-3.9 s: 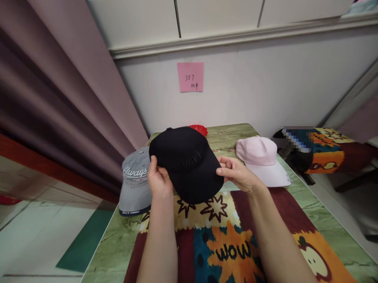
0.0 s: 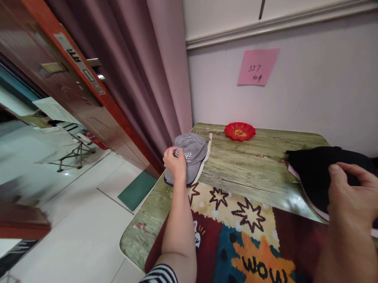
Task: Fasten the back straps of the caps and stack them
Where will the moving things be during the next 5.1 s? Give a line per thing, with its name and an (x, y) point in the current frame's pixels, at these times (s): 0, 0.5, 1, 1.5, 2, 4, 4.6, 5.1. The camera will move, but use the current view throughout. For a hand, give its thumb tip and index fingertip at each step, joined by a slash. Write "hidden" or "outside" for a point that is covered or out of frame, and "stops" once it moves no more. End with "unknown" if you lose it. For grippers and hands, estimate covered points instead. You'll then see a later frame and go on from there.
gray cap with Always lettering: (189, 156) (189, 156) (204, 150) (253, 162) (273, 170) (262, 185) (266, 188) (266, 188)
left hand: (180, 150)/(179, 150) (178, 146)/(178, 146) (193, 139)/(190, 139) (234, 146)/(230, 145) (252, 152)/(247, 151) (255, 163)/(252, 162) (263, 168)/(267, 162) (262, 168)/(263, 165)

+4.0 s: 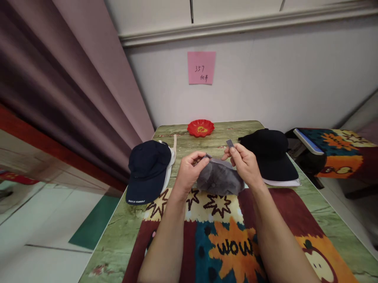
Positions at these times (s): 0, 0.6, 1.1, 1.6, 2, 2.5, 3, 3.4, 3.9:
left hand: (211, 159)/(209, 159) (217, 162)/(220, 156) (217, 162)/(217, 159) (214, 158)/(209, 152) (216, 160)/(211, 154) (218, 161)/(214, 155) (218, 167)/(216, 160) stops

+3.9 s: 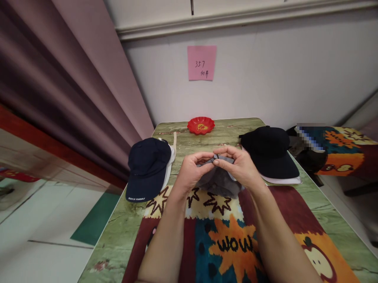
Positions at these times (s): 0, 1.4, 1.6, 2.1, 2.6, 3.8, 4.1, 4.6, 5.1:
gray cap with Always lettering: (219, 178) (215, 177) (215, 177) (210, 174) (212, 172) (216, 172) (218, 172) (222, 174) (219, 177)
left hand: (219, 164)/(215, 157) (208, 154)/(207, 158) (213, 157)/(210, 163) (203, 149)/(199, 156) (203, 151)/(199, 155) (206, 153)/(201, 149) (209, 155)/(205, 149) (214, 160)/(211, 153) (220, 158)/(213, 150)
right hand: (213, 161)/(214, 155) (212, 164)/(211, 157) (213, 166)/(211, 157) (212, 164)/(214, 163) (220, 157)/(221, 163) (228, 148)/(227, 156) (246, 137)/(231, 144) (237, 146)/(238, 151) (220, 151)/(221, 158)

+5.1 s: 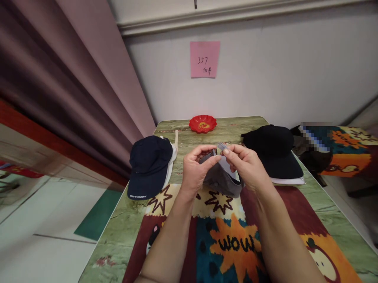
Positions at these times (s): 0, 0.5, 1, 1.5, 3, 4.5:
gray cap with Always lettering: (221, 176) (221, 179) (222, 181) (220, 179) (215, 171) (221, 171)
left hand: (222, 157)/(216, 148) (223, 158)/(217, 149) (224, 167)/(218, 154) (217, 154)/(213, 163) (207, 153)/(203, 160) (222, 162)/(217, 151)
right hand: (223, 150)/(224, 157) (219, 153)/(225, 165) (219, 158)/(226, 170) (214, 163)/(216, 159) (228, 165)/(227, 162) (225, 150)/(225, 155)

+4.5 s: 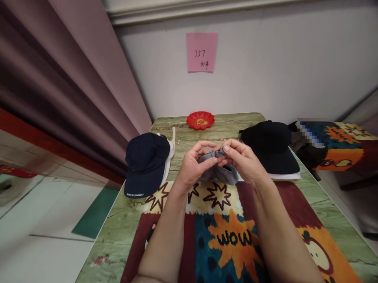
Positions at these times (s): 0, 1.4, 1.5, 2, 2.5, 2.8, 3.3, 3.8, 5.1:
left hand: (220, 159)/(215, 148) (217, 153)/(217, 149) (218, 153)/(218, 149) (219, 154)/(222, 150) (221, 155)/(222, 151) (222, 156)/(220, 153) (217, 155)/(217, 156) (216, 155)/(216, 159) (209, 150)/(208, 153)
right hand: (223, 146)/(223, 152) (221, 144)/(224, 149) (221, 144)/(225, 149) (220, 146)/(226, 151) (218, 149)/(225, 154) (220, 151)/(226, 155) (216, 151)/(222, 155) (214, 154)/(218, 155) (216, 158)/(210, 150)

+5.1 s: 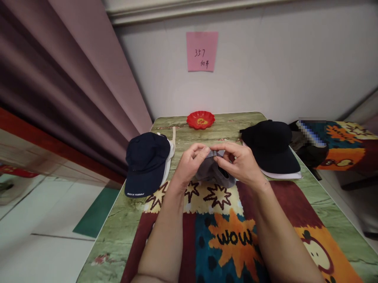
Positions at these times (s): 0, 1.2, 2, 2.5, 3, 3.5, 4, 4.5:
gray cap with Always lettering: (215, 169) (209, 167) (210, 164) (218, 176) (227, 173) (201, 165) (187, 162) (202, 141)
left hand: (209, 149)/(208, 153) (200, 149)/(197, 158) (201, 157)/(200, 154) (196, 167)/(199, 165) (199, 147)/(212, 147) (169, 140)/(183, 131) (149, 147)/(162, 133) (163, 143)/(168, 131)
right hand: (216, 158)/(210, 150) (222, 174)/(220, 168) (222, 163)/(225, 164) (233, 171)/(229, 174) unknown

